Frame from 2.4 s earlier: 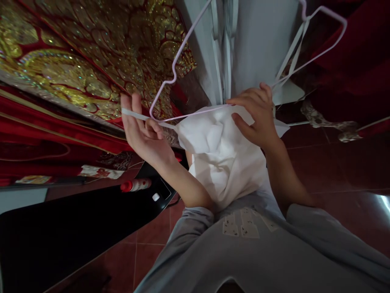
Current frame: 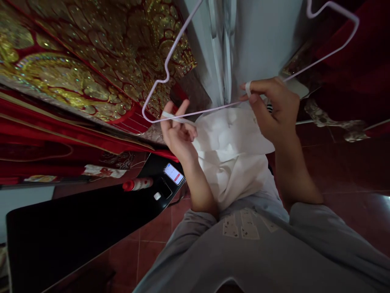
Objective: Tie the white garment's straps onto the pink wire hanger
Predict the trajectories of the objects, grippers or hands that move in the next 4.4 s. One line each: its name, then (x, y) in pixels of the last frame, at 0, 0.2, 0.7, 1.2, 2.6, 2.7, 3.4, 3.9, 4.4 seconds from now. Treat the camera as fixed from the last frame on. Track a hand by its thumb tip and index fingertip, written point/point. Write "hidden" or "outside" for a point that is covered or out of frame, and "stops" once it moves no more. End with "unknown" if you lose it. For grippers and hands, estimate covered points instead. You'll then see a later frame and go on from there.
pink wire hanger: (233, 104) (233, 104) (232, 105) (230, 105) (228, 102) (229, 101) (227, 102) (224, 106) (231, 103)
left hand: (170, 117)/(171, 106) (148, 123)/(142, 114) (165, 96)/(158, 98) (164, 85)/(156, 88) (172, 107)/(176, 110) (171, 107)/(175, 111) (166, 105)/(172, 109) (172, 110)/(173, 111) (173, 106)/(182, 106)
right hand: (251, 98)/(241, 93) (249, 99)/(239, 93) (246, 103)/(239, 94) (239, 106)/(235, 96) (253, 99)/(242, 92) (263, 95)/(253, 85) (299, 40)/(297, 18) (231, 113)/(225, 104) (237, 115)/(231, 101)

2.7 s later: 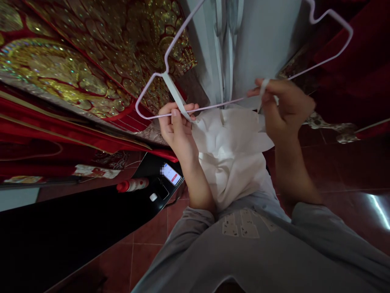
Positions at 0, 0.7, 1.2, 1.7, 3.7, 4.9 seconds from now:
left hand: (173, 104)/(177, 109) (167, 103)/(173, 108) (174, 108)/(175, 109) (177, 104)/(186, 104) (181, 103)/(193, 113) (170, 84)/(151, 84)
right hand: (267, 95)/(257, 85) (300, 43)/(300, 21) (233, 113)/(227, 104) (239, 115)/(233, 101) (329, 69)/(316, 53) (243, 114)/(239, 102)

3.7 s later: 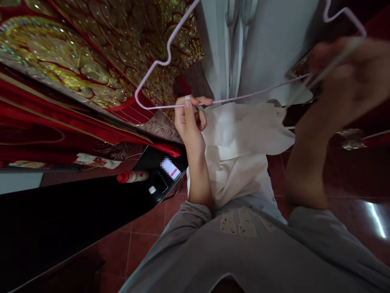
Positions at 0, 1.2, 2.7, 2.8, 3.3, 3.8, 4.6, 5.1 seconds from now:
white strappy garment: (238, 148) (231, 156) (235, 150) (235, 150) (232, 155) (231, 154) (235, 150) (238, 143)
left hand: (186, 98)/(198, 109) (176, 77)/(156, 76) (185, 99)/(190, 106) (186, 99)/(192, 106) (194, 114)/(198, 122) (160, 113)/(152, 101) (188, 108)/(188, 108) (188, 106)/(189, 109)
right hand: (348, 69)/(334, 52) (249, 113)/(245, 101) (305, 55)/(331, 13) (302, 82)/(321, 51) (239, 115)/(233, 117) (237, 119)/(231, 121) (291, 84)/(287, 95) (382, 41)/outside

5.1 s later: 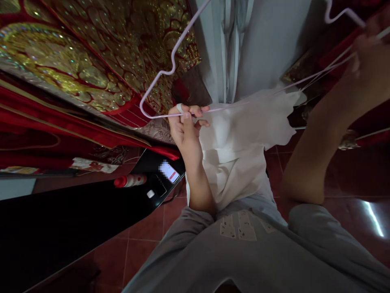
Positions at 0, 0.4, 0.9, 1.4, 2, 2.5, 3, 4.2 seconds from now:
white strappy garment: (236, 145) (239, 145) (234, 154) (232, 157) (233, 153) (234, 146) (233, 151) (229, 154)
left hand: (186, 109)/(187, 112) (189, 109)/(189, 111) (162, 117)/(153, 107) (161, 86)/(157, 83) (182, 101)/(186, 107) (191, 103)/(189, 107) (198, 102)/(190, 106) (100, 100)/(134, 66)

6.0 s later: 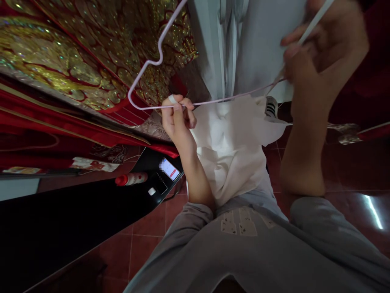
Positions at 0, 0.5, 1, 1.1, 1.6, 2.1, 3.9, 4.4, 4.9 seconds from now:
left hand: (176, 98)/(181, 102) (181, 91)/(178, 106) (156, 114)/(149, 106) (143, 118)/(135, 110) (125, 96)/(125, 80) (142, 56)/(150, 66) (168, 88)/(166, 95) (188, 108)/(191, 114) (116, 87)/(137, 61)

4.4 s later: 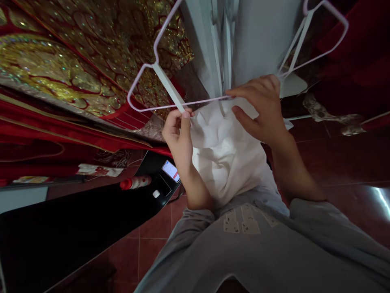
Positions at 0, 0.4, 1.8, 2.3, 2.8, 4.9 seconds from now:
pink wire hanger: (227, 98) (227, 98) (230, 96) (227, 99) (230, 97) (239, 95)
white strappy garment: (228, 151) (226, 149) (231, 147) (230, 143) (234, 145) (227, 150)
left hand: (186, 108)/(190, 115) (116, 92)/(135, 66) (171, 101)/(183, 111) (167, 100)/(180, 111) (174, 100)/(185, 112) unknown
right hand: (232, 109)/(224, 97) (236, 109)/(227, 100) (277, 82)/(275, 90) (297, 35)/outside (310, 69)/(293, 65) (253, 92)/(245, 96)

